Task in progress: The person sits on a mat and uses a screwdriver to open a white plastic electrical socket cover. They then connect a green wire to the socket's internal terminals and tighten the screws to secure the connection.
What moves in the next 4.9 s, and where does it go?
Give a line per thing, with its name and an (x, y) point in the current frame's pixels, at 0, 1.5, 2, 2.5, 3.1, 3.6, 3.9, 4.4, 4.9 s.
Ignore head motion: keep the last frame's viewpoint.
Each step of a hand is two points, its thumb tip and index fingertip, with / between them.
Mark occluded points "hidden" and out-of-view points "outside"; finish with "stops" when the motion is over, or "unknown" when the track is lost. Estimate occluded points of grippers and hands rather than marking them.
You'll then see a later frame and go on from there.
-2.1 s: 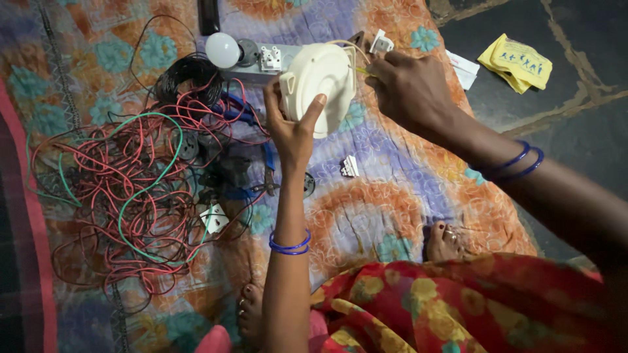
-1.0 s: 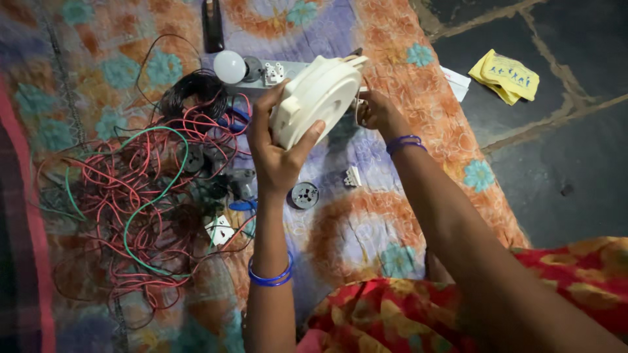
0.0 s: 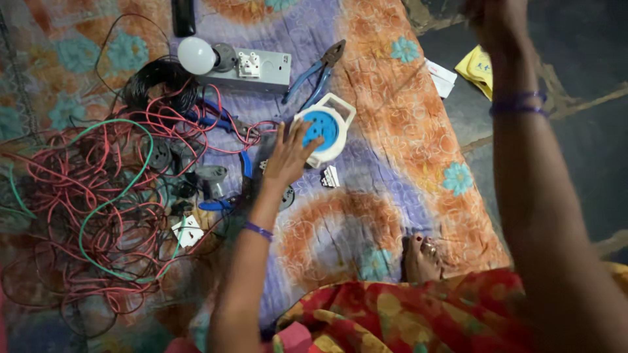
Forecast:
yellow screwdriver: hidden (409, 13) (351, 102) (361, 123) (340, 131) (322, 138) (333, 127) (349, 111) (363, 96)
left hand: (308, 154)/(323, 135) (324, 170)/(318, 114) (320, 178)/(307, 115) (317, 175)/(302, 120) (325, 175)/(295, 118) (319, 170)/(289, 119) (288, 141)/(243, 116) (232, 136)/(188, 131) (216, 131)/(202, 131)

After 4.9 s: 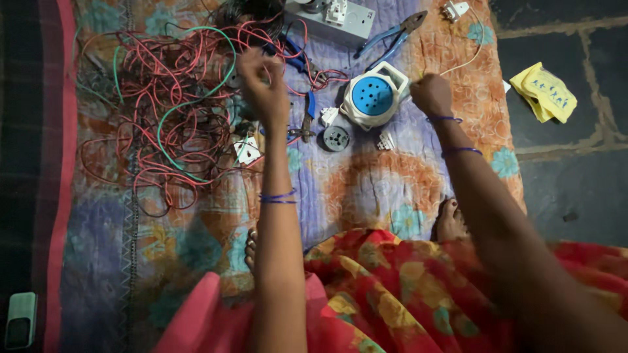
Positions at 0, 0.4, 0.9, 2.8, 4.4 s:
white and blue extension cord reel: (373, 96) (369, 101) (408, 87) (416, 84) (416, 84)
yellow screwdriver: (423, 76) (416, 74) (458, 56) (392, 134) (392, 134)
green wire with plug end: (198, 99) (198, 99) (198, 99) (198, 99) (387, 112)
round dark grey socket disc: (336, 138) (336, 138) (336, 138) hidden (278, 72)
left hand: (283, 64)/(269, 61) (372, 122)/(351, 100) (352, 107)/(346, 96) (146, 45)/(169, 46) (292, 67)/(283, 42)
right hand: (409, 84)/(415, 89) (400, 90)/(406, 98) (441, 72)/(449, 67) (257, 138)/(264, 134) outside/(466, 12)

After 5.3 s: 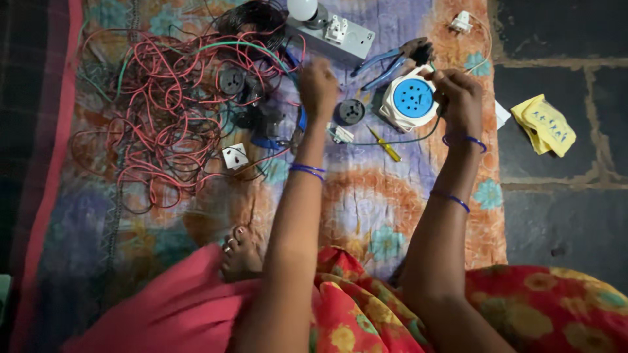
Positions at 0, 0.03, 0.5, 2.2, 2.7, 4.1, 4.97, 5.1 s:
green wire with plug end: (378, 143) (283, 65) (304, 58) (267, 44) (291, 137) (339, 119) (259, 147) (249, 151)
left hand: (326, 73)/(321, 63) (315, 68)/(309, 58) (311, 59)/(316, 51) unknown
right hand: (437, 74)/(427, 81) (436, 73)/(426, 80) (406, 66)/(400, 76) (484, 113)/(485, 117) (376, 156)/(381, 156) (376, 73)/(367, 68) (316, 96)/(318, 97) (292, 109)/(291, 104)

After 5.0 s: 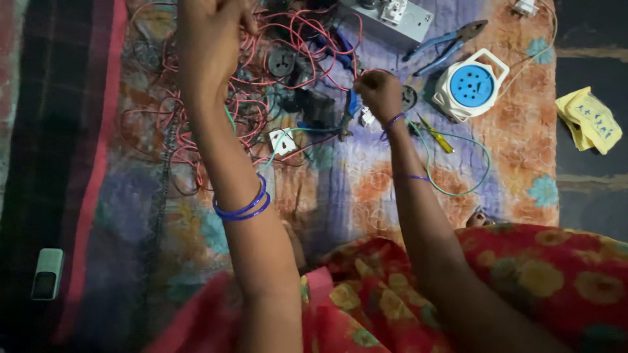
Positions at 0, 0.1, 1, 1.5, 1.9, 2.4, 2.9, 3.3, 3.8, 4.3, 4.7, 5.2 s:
green wire with plug end: (304, 129) (293, 134) (305, 179) (343, 176) (367, 178) (377, 169) (384, 164) (380, 146) (337, 80) (319, 91) (365, 88) (325, 89)
black plug cover: hidden hidden hidden (402, 26) (425, 31) (425, 31) (426, 26) (415, 28) (354, 64) (318, 85) (296, 98) (296, 98)
left hand: outside/(248, 13) (248, 15)/(251, 18) (309, 33)/(309, 34) (363, 36)/(364, 35) (386, 34)/(385, 30) (402, 35)/(397, 28) (418, 53)/(429, 5) (414, 60)/(420, 13) (299, 124)/(294, 111) (254, 104)/(246, 94) (408, 46)/(402, 23) (500, 43)/(494, 50)
right hand: (357, 82)/(358, 83) (329, 95)/(329, 89) (323, 76)/(326, 68) (423, 36)/(405, 5) (438, 43)/(424, 14) (433, 41)/(427, 12) (466, 19)/(433, 25) outside outside outside outside (557, 14)/outside

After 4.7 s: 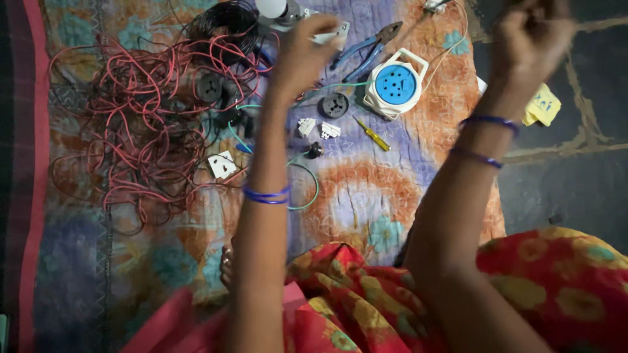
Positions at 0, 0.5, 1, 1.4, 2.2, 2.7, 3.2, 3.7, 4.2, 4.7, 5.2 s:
yellow screwdriver: (373, 135) (373, 135) (373, 135) (373, 135) (373, 135) (373, 135) (373, 135) (373, 135) (373, 135) (441, 73) (419, 78)
green wire with plug end: (309, 90) (259, 101) (255, 93) (270, 101) (266, 92) (270, 85) (269, 87) (258, 84) (262, 85) (261, 89) (257, 92)
left hand: (336, 46)/(326, 24) (414, 34)/(411, 41) (403, 59)/(414, 52) (390, 77)/(381, 79) (379, 47)/(376, 47) (377, 56)/(374, 63) (370, 66)/(370, 69) (343, 85)/(342, 84) (344, 85)/(342, 83) (337, 87)/(333, 83) (333, 88)/(328, 86)
right hand: outside/(559, 7) (458, 1)/outside outside (424, 77)/(416, 77) (420, 48)/(422, 48) (403, 62)/(404, 62) (398, 66)/(402, 62) (380, 81)/(383, 82) (387, 140)/(396, 129) (446, 79)/(451, 81) (425, 79)/(434, 78)

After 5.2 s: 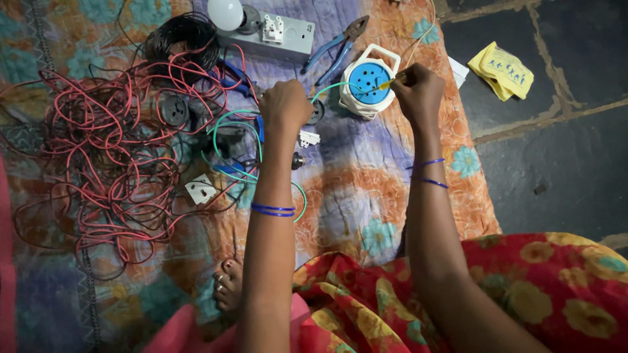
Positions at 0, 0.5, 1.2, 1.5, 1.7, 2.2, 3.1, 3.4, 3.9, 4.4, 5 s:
yellow screwdriver: (387, 84) (377, 89) (374, 93) hidden hidden hidden (375, 94) (376, 95) (378, 97) (380, 100) (387, 97)
green wire with plug end: (222, 118) (221, 117) (225, 119) (227, 120) (227, 119) (230, 121) (226, 119) (243, 107) (256, 133) (255, 156) (255, 157)
left hand: (301, 102)/(295, 100) (300, 102)/(295, 98) (305, 105)/(297, 99) (305, 105)/(299, 99) (308, 104)/(300, 101) (304, 109)/(299, 103) (310, 115)/(303, 105) (344, 95)/(351, 55) (354, 83)/(357, 77) (350, 92)/(357, 75) (343, 95)/(344, 95)
right hand: (395, 80)/(403, 78) (390, 79)/(399, 78) (378, 79)/(376, 73) (370, 75)/(374, 62) (377, 78)/(373, 63) (389, 74)/(393, 72) (381, 81)/(383, 80) (380, 86)/(378, 83) (378, 91)/(378, 88) (378, 96)/(383, 87) (386, 95)/(390, 86)

